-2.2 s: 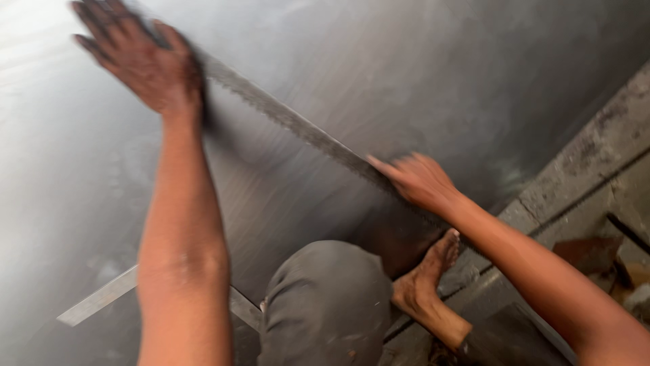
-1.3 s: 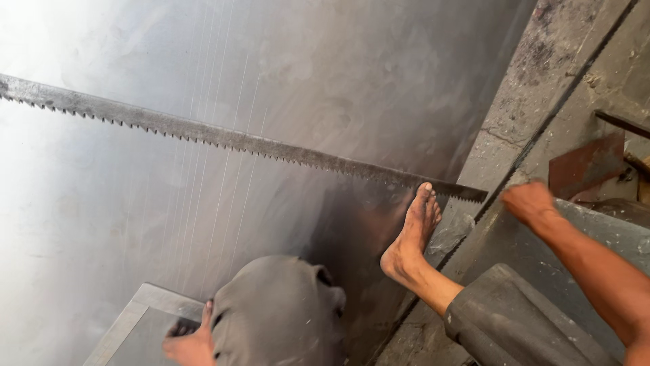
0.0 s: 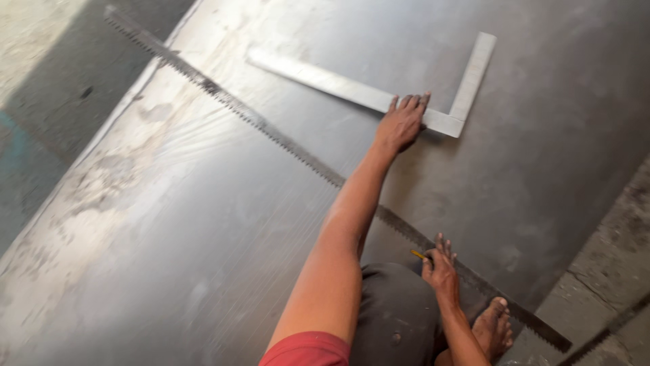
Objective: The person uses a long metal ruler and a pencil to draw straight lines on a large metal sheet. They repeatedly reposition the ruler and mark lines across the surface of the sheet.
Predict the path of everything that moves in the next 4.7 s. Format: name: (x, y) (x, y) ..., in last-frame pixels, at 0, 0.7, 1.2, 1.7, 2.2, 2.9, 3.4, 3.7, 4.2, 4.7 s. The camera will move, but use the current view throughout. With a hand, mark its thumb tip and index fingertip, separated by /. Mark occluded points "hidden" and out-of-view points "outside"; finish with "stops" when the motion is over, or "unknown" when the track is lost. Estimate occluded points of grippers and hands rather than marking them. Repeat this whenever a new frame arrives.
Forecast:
long toothed saw blade used as a ruler: (325, 171) (214, 232) (253, 239) (262, 248) (256, 239) (248, 233) (269, 251) (268, 251) (250, 235) (230, 219)
L-shaped metal square: (391, 104) (419, 88) stops
yellow pencil-like scriber: (419, 255) (407, 288) (398, 312) outside (394, 364) (395, 363) outside outside (403, 351) (232, 167)
left hand: (424, 127)/(426, 92) (239, 224)/(201, 217) (248, 224)/(218, 204) (225, 209)/(185, 200) (228, 209)/(192, 196) (226, 207)/(188, 193) (224, 206)/(188, 192) (226, 206)/(187, 192) (227, 205)/(190, 193) (230, 206)/(194, 192)
right hand: (424, 254)/(425, 248) (397, 290)/(402, 284) (397, 320)/(402, 308) (387, 354)/(410, 350) (392, 349)/(413, 344) (391, 347)/(413, 343) (390, 353)/(412, 348) (390, 354)/(413, 350) (394, 335)/(412, 331) (238, 171)/(231, 162)

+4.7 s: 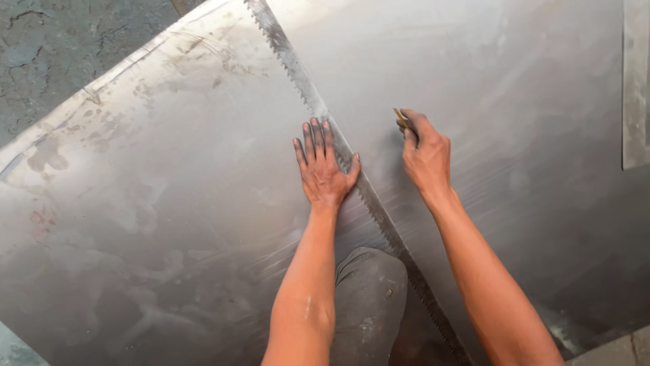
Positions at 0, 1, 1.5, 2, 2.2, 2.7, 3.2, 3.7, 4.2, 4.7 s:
long toothed saw blade used as a ruler: (353, 171) (336, 137) (397, 236) (412, 258) (431, 280) (434, 259) (431, 262) (440, 307) stops
L-shaped metal square: (637, 112) (637, 112) (637, 112) (633, 120) (631, 123) (627, 132) (557, 166) (498, 276) (491, 281) (441, 219)
yellow pencil-like scriber: (402, 120) (375, 178) (408, 243) outside (525, 343) hidden hidden hidden hidden hidden
left hand: (355, 155)/(323, 122) (355, 164)/(333, 130) (348, 154)/(325, 122) (345, 148)/(327, 145) (362, 181)/(331, 156) (372, 206)/(347, 183) (374, 205)/(349, 180) (410, 208)/(412, 178) (431, 200)/(448, 185) (340, 281)/(321, 261)
right hand: (409, 129)/(404, 113) (388, 199)/(374, 171) (426, 266)/(412, 243) outside (529, 364)/(534, 338) (580, 173)/(634, 144) (520, 220)/(559, 200) (550, 346)/(559, 332) outside/(424, 359) (413, 359)/(418, 353)

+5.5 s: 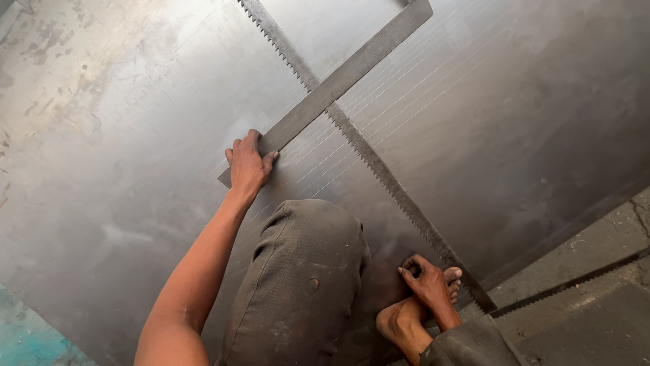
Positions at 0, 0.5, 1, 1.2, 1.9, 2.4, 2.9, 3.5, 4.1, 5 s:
long toothed saw blade used as a ruler: (320, 97) (320, 97) (320, 103) (297, 76) (334, 98) (352, 123) (349, 112) (266, 45) outside (218, 4)
L-shaped metal square: (366, 59) (368, 58) outside stops
yellow pencil-like scriber: hidden hidden hidden hidden (410, 271) (403, 271) (405, 271) (380, 113) outside (404, 201)
left hand: (277, 154)/(261, 141) (283, 156)/(265, 140) (330, 55)/(293, 36) (291, 41)/(240, 23) (275, 49)/(238, 23) (261, 48)/(223, 24) (264, 51)/(227, 25) (280, 57)/(242, 27) (290, 65)/(253, 36) (283, 63)/(254, 35)
right hand: (400, 269)/(405, 267) (401, 271)/(404, 267) (499, 253)/(489, 240) (470, 216)/(479, 204) (408, 255)/(430, 257) (406, 252)/(431, 255) (408, 255)/(432, 257) (378, 120)/(377, 107) outside (415, 217)/(396, 190)

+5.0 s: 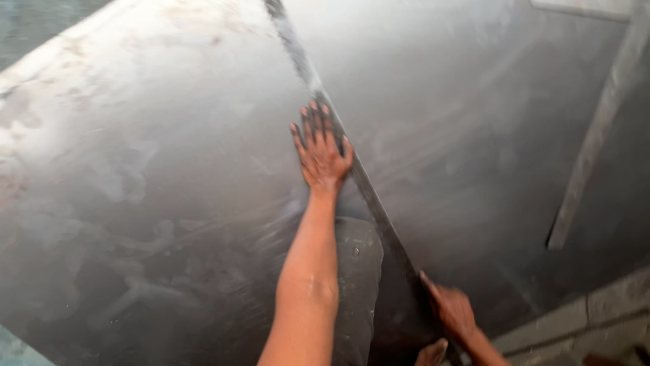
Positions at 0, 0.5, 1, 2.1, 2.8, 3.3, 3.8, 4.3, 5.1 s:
long toothed saw blade used as a ruler: (350, 161) (352, 181) (346, 188) (340, 173) (340, 183) (351, 201) (341, 178) (338, 160) (336, 156)
yellow pencil-like scriber: (425, 279) (399, 245) (456, 338) (415, 325) (415, 328) (417, 335) (434, 322) (341, 44) (303, 62)
left hand: (343, 138)/(321, 107) (330, 129)/(310, 98) (334, 125)/(303, 99) (327, 131)/(297, 100) (320, 130)/(297, 101) (315, 124)/(293, 95) (329, 137)/(304, 108) (339, 146)/(313, 114) (337, 153)/(320, 122)
right hand: (431, 294)/(419, 269) (409, 261)/(400, 242) (458, 349)/(463, 339) (407, 315)/(421, 320) (409, 319)/(424, 320) (411, 325)/(430, 327) (430, 303)/(442, 303) (351, 47)/(343, 41) (314, 78)/(301, 55)

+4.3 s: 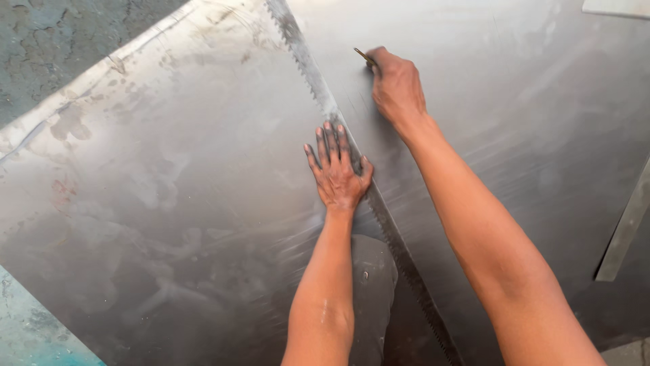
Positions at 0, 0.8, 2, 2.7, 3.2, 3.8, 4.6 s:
long toothed saw blade used as a ruler: (361, 173) (359, 168) (371, 198) (266, 215) (275, 219) (278, 247) (272, 213)
yellow pencil-like scriber: (366, 57) (328, 75) outside outside (354, 362) outside (354, 359)
left hand: (363, 159)/(337, 126) (361, 165)/(344, 133) (362, 144)/(332, 118) (264, 197)/(226, 173) (270, 204)/(239, 171) (268, 193)/(230, 163) (256, 179)/(225, 153)
right hand: (376, 60)/(368, 54) (338, 90)/(326, 67) outside (387, 346)/(392, 343) (355, 365)/(361, 360) outside (347, 348)/(368, 357)

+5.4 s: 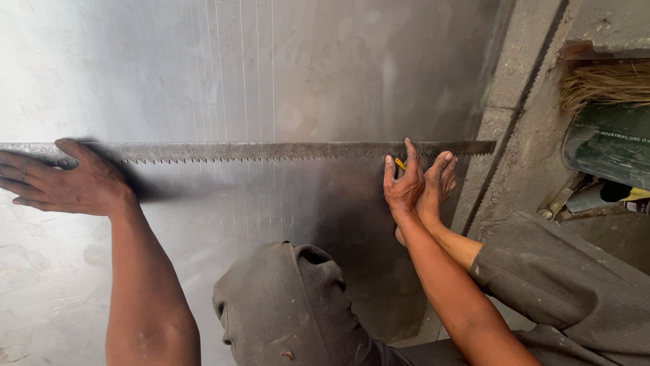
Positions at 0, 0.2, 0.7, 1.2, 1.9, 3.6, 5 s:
long toothed saw blade used as a ruler: (173, 151) (173, 151) (142, 147) (92, 148) (34, 133) (174, 153) (154, 151)
yellow pencil-like scriber: (400, 164) (401, 164) (381, 112) outside outside (430, 118) (416, 156)
left hand: (54, 143)/outside (56, 144)/outside (68, 137)/outside (70, 135)/outside (78, 130)/(17, 134) (56, 140)/outside (80, 143)/(3, 158)
right hand: (387, 155)/(409, 136) (387, 154)/(410, 135) (370, 114)/(379, 96) outside outside (440, 131)/(435, 116) (401, 160)/(416, 150)

